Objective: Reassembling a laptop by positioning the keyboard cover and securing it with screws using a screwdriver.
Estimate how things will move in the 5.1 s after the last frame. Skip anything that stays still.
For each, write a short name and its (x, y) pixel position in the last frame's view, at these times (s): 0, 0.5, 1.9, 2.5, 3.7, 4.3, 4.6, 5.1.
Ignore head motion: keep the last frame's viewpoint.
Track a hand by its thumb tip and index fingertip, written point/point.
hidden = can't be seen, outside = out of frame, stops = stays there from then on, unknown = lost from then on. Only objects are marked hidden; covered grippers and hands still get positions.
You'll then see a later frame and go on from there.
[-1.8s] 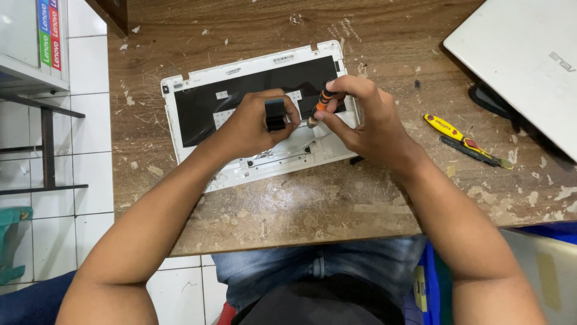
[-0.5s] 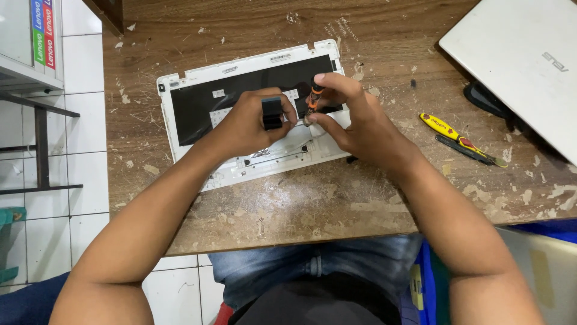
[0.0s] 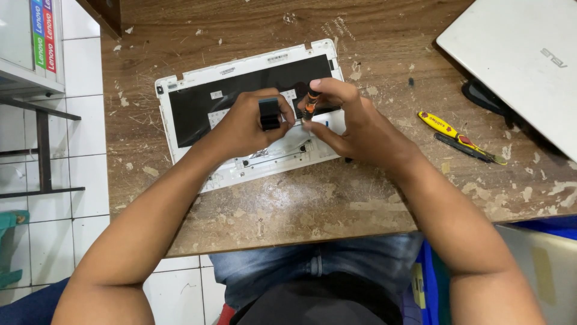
right hand: (307, 123)/(311, 81) (307, 118)/(319, 79) (311, 116)/(318, 80) (313, 114)/(321, 74) (309, 116)/(311, 71) (312, 116)/(319, 72) (307, 119)/(313, 74) (308, 117)/(317, 78)

